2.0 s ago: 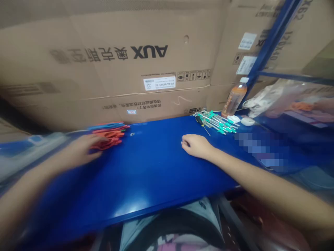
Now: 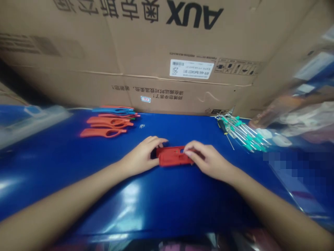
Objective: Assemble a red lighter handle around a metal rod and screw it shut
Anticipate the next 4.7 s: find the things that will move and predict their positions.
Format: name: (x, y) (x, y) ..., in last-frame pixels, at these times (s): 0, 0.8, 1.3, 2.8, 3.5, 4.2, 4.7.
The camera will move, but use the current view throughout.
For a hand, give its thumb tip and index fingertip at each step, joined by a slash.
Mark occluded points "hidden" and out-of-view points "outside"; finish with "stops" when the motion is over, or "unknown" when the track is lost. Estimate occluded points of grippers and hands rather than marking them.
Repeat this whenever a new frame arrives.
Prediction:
red lighter handle base half: (175, 160) (172, 160) (173, 160) (164, 152) stops
red lighter handle cover half: (173, 151) (174, 145) (174, 145) (164, 139) stops
left hand: (164, 157)/(169, 144) (161, 154)/(167, 150) (164, 166)/(174, 155) (161, 149)/(162, 146) (162, 151)/(164, 150) (162, 153)/(164, 151) (163, 154)/(166, 152)
right hand: (187, 148)/(184, 150) (185, 154)/(184, 154) (235, 127)/(236, 125) (188, 153)/(185, 153) stops

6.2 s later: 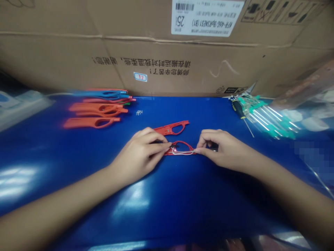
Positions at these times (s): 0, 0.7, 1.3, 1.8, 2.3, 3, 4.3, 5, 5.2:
left hand: (167, 150)/(173, 149) (168, 157)/(175, 144) (168, 157)/(177, 148) (168, 160)/(181, 157) (169, 161)/(180, 160) (169, 163)/(182, 160) (168, 160)/(181, 157) stops
right hand: (195, 149)/(200, 153) (197, 151)/(193, 150) (194, 157)/(193, 157) (194, 153)/(196, 155) (193, 153)/(191, 156) (193, 154)/(191, 156) (197, 157)/(192, 160) (195, 159)/(187, 161) (196, 159)/(190, 163)

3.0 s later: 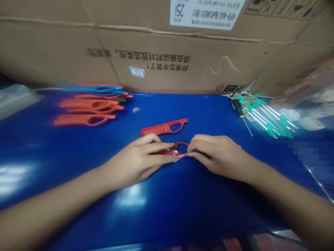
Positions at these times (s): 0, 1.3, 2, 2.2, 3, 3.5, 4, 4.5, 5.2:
metal rod with teal tip and wires: (210, 151) (209, 153) (210, 152) (210, 151) (217, 152) stops
left hand: (165, 163)/(179, 160) (165, 159)/(178, 157) (166, 159)/(178, 157) (165, 159)/(178, 156) (160, 163)/(173, 157) (164, 163)/(175, 156) (163, 163)/(173, 158) (163, 160)/(173, 155) (163, 160)/(171, 158)
right hand: (191, 153)/(189, 155) (195, 157)/(189, 160) (192, 159)/(184, 160) (193, 159)/(188, 162) (251, 110)/(252, 108) (250, 111)/(248, 108) (250, 106)/(251, 109) (210, 122)/(211, 124) (237, 114)/(241, 114)

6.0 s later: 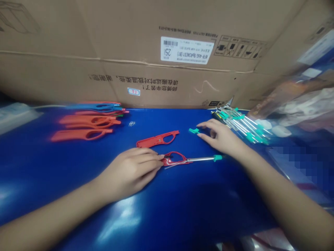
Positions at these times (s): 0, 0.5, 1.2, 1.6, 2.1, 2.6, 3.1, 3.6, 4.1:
red lighter handle base half: (166, 160) (166, 161) (167, 161) (165, 162) (164, 168) (162, 169) (162, 168) stops
teal plastic trigger: (194, 130) (186, 147) (184, 144) (176, 158) (173, 164) stops
left hand: (158, 168)/(165, 167) (159, 169)/(167, 166) (159, 170)/(168, 165) (160, 170)/(170, 162) (163, 174)/(172, 168) (160, 174)/(169, 166) (161, 173)/(171, 159) (163, 174)/(177, 162) (162, 173)/(175, 160)
right hand: (199, 134)/(197, 128) (189, 151)/(185, 150) (190, 148)/(190, 145) (186, 160)/(187, 162) (187, 166)/(186, 170) (187, 166)/(184, 174) stops

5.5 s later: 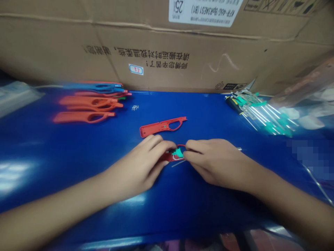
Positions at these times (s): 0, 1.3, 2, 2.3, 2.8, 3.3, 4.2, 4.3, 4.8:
metal rod with teal tip and wires: (214, 152) hidden hidden hidden (221, 155) stops
left hand: (167, 160)/(177, 151) (162, 160)/(182, 153) (164, 160)/(181, 156) (164, 159)/(180, 157) (166, 162)/(176, 157) (164, 165)/(175, 157) (163, 162)/(176, 157) (164, 162)/(177, 157) (175, 148)/(181, 133)
right hand: (190, 158)/(190, 162) (195, 158)/(195, 160) (195, 159)/(193, 162) (195, 162)/(192, 162) (230, 107)/(235, 98) (228, 109)/(233, 100) (243, 109)/(243, 110) (243, 110)/(243, 111) (179, 143)/(185, 139)

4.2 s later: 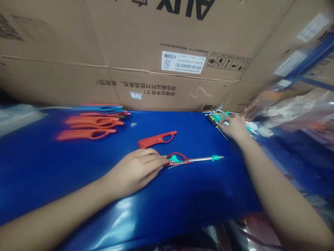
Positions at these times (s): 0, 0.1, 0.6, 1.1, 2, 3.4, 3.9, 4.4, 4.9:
red lighter handle base half: (169, 160) (169, 160) (164, 163) (162, 162) (167, 159) (167, 157) stops
clear lighter fuel tank: hidden hidden (163, 146) (153, 151) (159, 158) (159, 157) (160, 158) (160, 159) (161, 161)
left hand: (160, 168)/(171, 163) (161, 168)/(171, 163) (169, 153)/(173, 142) (157, 148)/(159, 152) (161, 163)/(163, 155) (160, 161)/(164, 155) (161, 162)/(165, 156) (162, 162)/(165, 156) (163, 165)/(167, 157)
right hand: (219, 124)/(219, 124) (220, 124)/(220, 125) (173, 149)/(176, 146) (177, 170)/(174, 169) (180, 163)/(177, 166) (175, 157)/(171, 160) (175, 157)/(173, 161) (174, 157)/(173, 162) (175, 158)/(175, 163)

